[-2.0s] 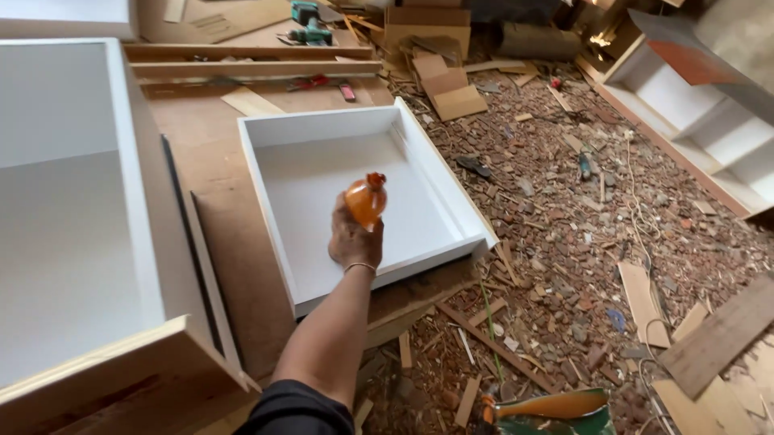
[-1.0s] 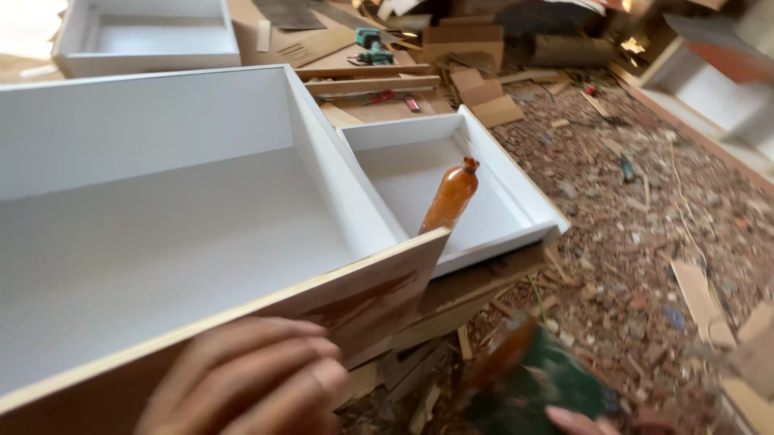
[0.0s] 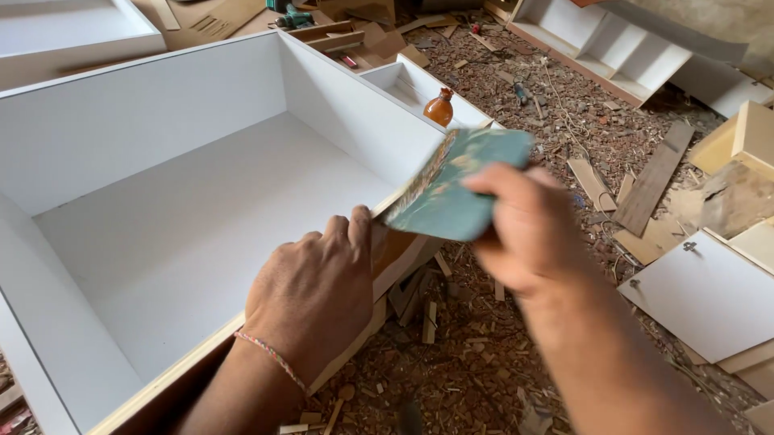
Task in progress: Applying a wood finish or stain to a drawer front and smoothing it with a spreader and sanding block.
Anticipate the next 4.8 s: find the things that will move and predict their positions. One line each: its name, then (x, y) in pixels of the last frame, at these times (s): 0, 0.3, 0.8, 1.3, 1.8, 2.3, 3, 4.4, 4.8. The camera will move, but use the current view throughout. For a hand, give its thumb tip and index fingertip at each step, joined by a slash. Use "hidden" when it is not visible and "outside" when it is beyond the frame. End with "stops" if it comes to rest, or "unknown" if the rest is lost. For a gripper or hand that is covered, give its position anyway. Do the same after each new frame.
green flat spreader: (455, 184) (448, 276) (447, 213) (450, 234) (539, 170) (521, 161) (460, 218) (482, 215) (473, 237)
left hand: (353, 255)/(349, 209) (349, 252)/(332, 257) (364, 253)/(337, 282) (340, 267)/(331, 251) (332, 262)/(329, 239) (319, 272)/(321, 239) (338, 266)/(325, 238) (383, 248)/(364, 217) (389, 254)/(379, 196)
right hand: (470, 179)/(468, 167) (483, 281)/(474, 276) (473, 218)/(461, 202) (478, 231)/(466, 228) (562, 183)/(544, 160) (544, 159)/(531, 152) (469, 244)/(463, 229) (479, 244)/(484, 217) (473, 260)/(468, 238)

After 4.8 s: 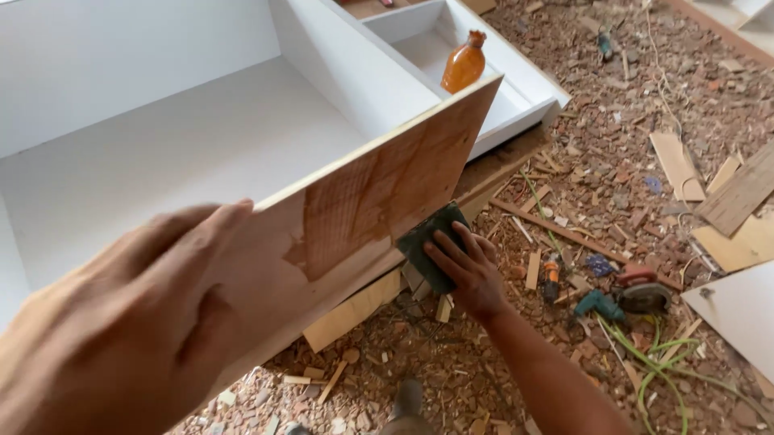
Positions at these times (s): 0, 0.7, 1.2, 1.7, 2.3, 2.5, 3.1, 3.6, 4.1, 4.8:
green flat spreader: (435, 247) (407, 190) (405, 187) (392, 280) (337, 262) (340, 274) (284, 270) (292, 327) (344, 352) (257, 333)
left hand: (204, 291)/(211, 211) (115, 355)/(109, 292) (112, 359)/(113, 286) (101, 359)/(107, 284) outside outside/(16, 282) (0, 342)/(25, 287) outside/(19, 297) outside/(9, 301) outside/(5, 301)
right hand: (434, 272)/(427, 247) (389, 226)/(400, 199) (393, 217)/(396, 191) (391, 304)/(385, 282) (326, 293)/(329, 266) (328, 298)/(326, 271) (283, 312)/(272, 289) (291, 347)/(281, 326) (341, 376)/(351, 351) (261, 353)/(261, 317)

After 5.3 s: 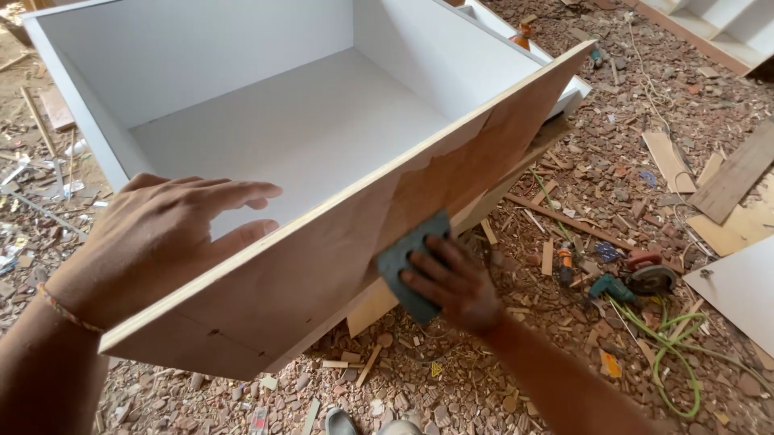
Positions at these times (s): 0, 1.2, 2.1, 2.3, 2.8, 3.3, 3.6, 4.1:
green flat spreader: (416, 266) (380, 327) (327, 327) (308, 374) (276, 301) (256, 401) (347, 356) (320, 321)
left hand: (265, 227)/(263, 199) (268, 193)/(266, 180) (244, 197)/(255, 197) (237, 199)/(246, 207) (236, 202)/(252, 209) (242, 209)/(253, 214) (238, 211)/(252, 217) (217, 210)/(242, 221)
right hand: (412, 288)/(408, 270) (385, 348)/(368, 327) (323, 356)/(319, 329) (309, 387)/(293, 370) (265, 338)/(258, 311) (254, 423)/(244, 404) (326, 398)/(323, 370) (314, 343)/(320, 320)

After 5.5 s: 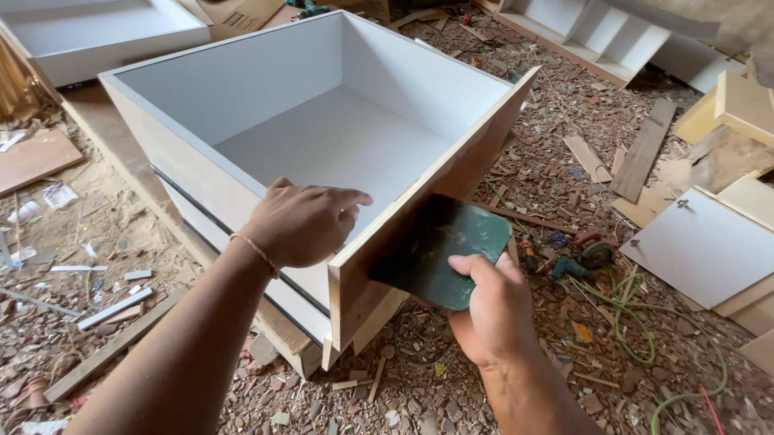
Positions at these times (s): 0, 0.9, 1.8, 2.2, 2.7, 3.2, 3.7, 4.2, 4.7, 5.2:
green flat spreader: (443, 251) (480, 221) (509, 172) (509, 163) (536, 176) (531, 182) (607, 145) (545, 179) (633, 82) (580, 124)
left hand: (341, 207)/(365, 207) (348, 205)/(366, 204) (350, 213)/(364, 213) (353, 216)/(367, 215) (361, 230)/(365, 215) (359, 223)/(330, 206) (322, 233)/(294, 209) (313, 225)/(293, 204) (297, 229)/(276, 205) (279, 235)/(258, 211)
right hand: (459, 259)/(455, 235) (495, 220)/(493, 212) (521, 178)/(514, 169) (528, 163)/(522, 159) (547, 177)/(548, 177) (545, 180)/(533, 175) (609, 151)/(605, 145) (565, 173)/(558, 169) (633, 99)/(624, 91) (589, 126)/(581, 122)

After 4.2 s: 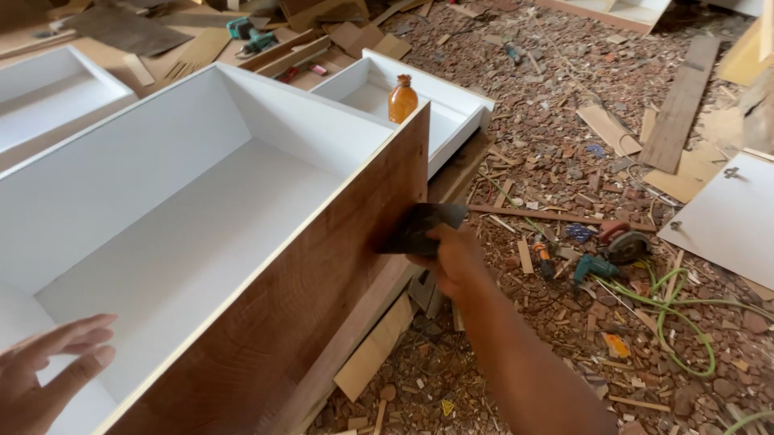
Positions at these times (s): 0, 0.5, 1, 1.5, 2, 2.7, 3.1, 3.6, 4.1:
green flat spreader: (421, 230) (492, 94) (444, 157) (431, 162) (437, 229) outside outside (343, 432) outside
large white drawer with plywood front: (197, 242) (197, 242) (197, 242) (197, 242) (197, 242) (197, 242) (221, 231) (209, 231) (192, 185)
left hand: (115, 352)/(108, 320) (105, 355)/(91, 324) (99, 357)/(85, 327) (105, 346)/(93, 316) (104, 346)/(106, 318) (95, 327)/(108, 321) outside/(67, 367) (3, 405)/(50, 422) outside/(37, 379)
right hand: (441, 221)/(439, 213) (491, 120)/(490, 105) (452, 160)/(450, 152) (432, 192)/(440, 196) (429, 256)/(448, 248) outside outside outside/(359, 428) outside

